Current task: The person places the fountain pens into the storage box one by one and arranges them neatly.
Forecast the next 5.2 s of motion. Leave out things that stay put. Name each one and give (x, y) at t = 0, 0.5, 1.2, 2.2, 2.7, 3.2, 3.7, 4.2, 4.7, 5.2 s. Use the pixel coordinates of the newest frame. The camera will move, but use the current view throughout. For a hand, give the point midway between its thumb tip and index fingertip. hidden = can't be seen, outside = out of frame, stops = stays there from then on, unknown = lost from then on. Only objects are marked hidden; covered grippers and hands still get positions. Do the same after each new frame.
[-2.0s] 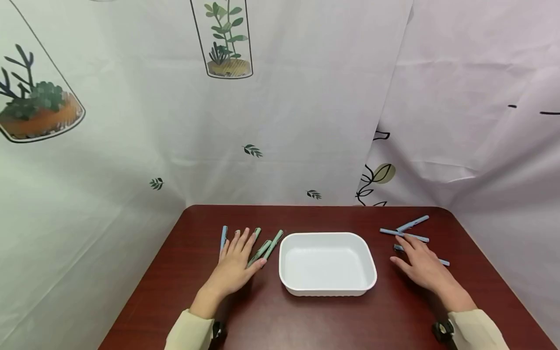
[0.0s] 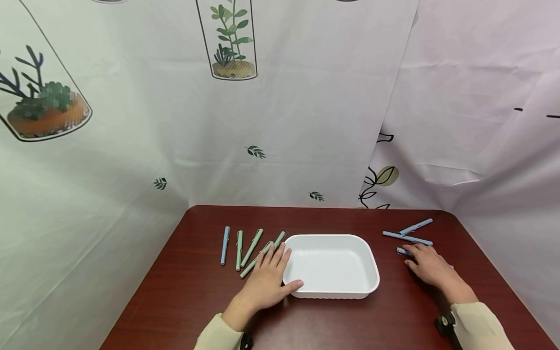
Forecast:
blue fountain pen: (424, 259) (422, 259) (411, 255) (387, 260) (375, 261) (364, 258) (354, 257) (344, 258) (333, 261) (322, 262)
right hand: (406, 258) (407, 256) (398, 250) (379, 243) (366, 243) (357, 242) (347, 241) (337, 243) (326, 246) (315, 249)

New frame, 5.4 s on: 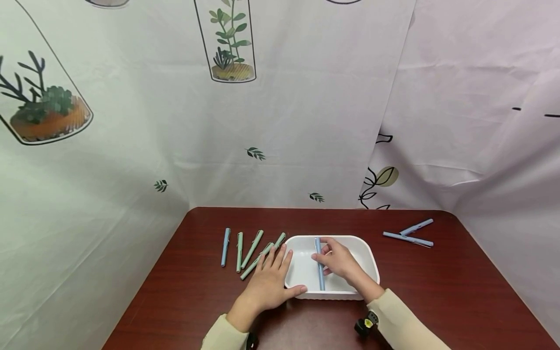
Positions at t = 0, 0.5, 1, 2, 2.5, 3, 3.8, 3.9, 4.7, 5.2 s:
blue fountain pen: (320, 263) (317, 265) (308, 265) (302, 267) stops
right hand: (313, 251) (309, 253) (300, 255) (296, 265) (301, 263) (311, 260) (358, 240) (363, 239) (400, 239) (415, 243)

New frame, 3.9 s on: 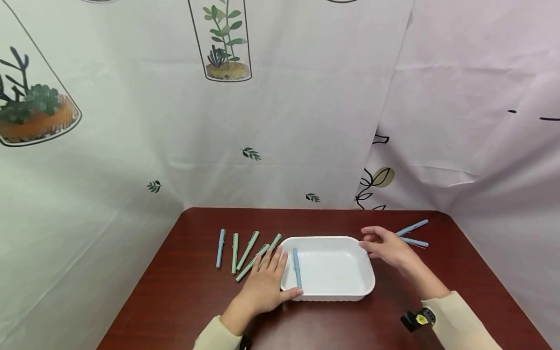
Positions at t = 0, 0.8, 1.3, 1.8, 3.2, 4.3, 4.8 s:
blue fountain pen: (404, 240) (404, 240) (404, 240) (404, 240) (413, 256) (410, 260) (406, 259)
right hand: (359, 240) (396, 240) (411, 244) (415, 244) (414, 246) (414, 246) (408, 243)

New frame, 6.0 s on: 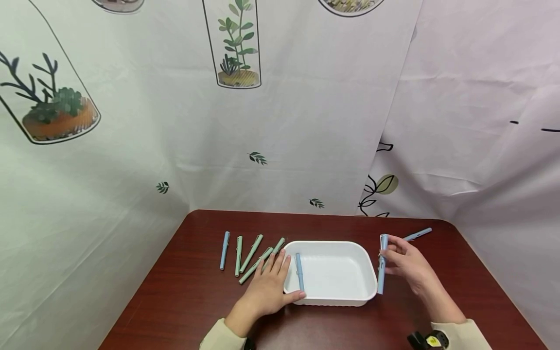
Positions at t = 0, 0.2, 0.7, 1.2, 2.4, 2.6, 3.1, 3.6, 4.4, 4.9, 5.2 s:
blue fountain pen: (382, 264) (375, 264) (361, 264) (348, 264) (327, 269) (324, 269) (318, 270) (314, 271) (309, 272) stops
right hand: (382, 247) (375, 247) (360, 246) (347, 247) (324, 253) (320, 255) (314, 256) (309, 258) (305, 261) (304, 264) (304, 266)

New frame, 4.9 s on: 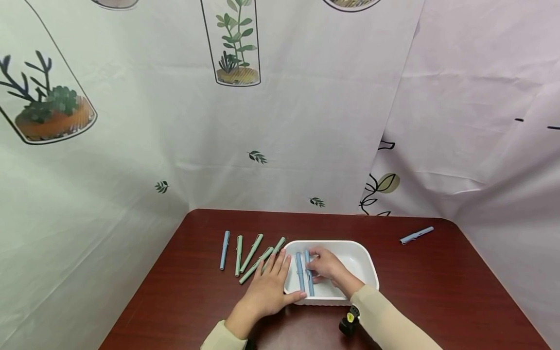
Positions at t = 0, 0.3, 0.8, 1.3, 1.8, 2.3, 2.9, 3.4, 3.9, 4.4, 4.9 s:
right hand: (305, 264) (304, 265) (305, 267) (312, 262) (327, 252) (343, 240) (369, 234) (386, 235) (400, 243) (405, 244) (409, 244)

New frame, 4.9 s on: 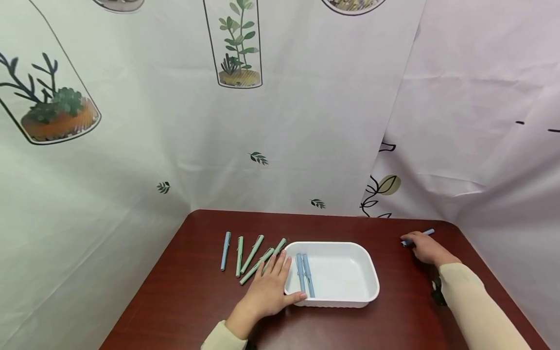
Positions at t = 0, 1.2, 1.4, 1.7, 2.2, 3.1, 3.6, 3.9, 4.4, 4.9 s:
blue fountain pen: (417, 237) (412, 254) (406, 253) (401, 253) (397, 259) (386, 261) (378, 258) (365, 261) (358, 263) (349, 265)
right hand: (409, 246) (398, 247) (395, 242) (390, 243) (386, 241) (375, 243) (363, 240) (359, 243) (350, 246) (344, 250)

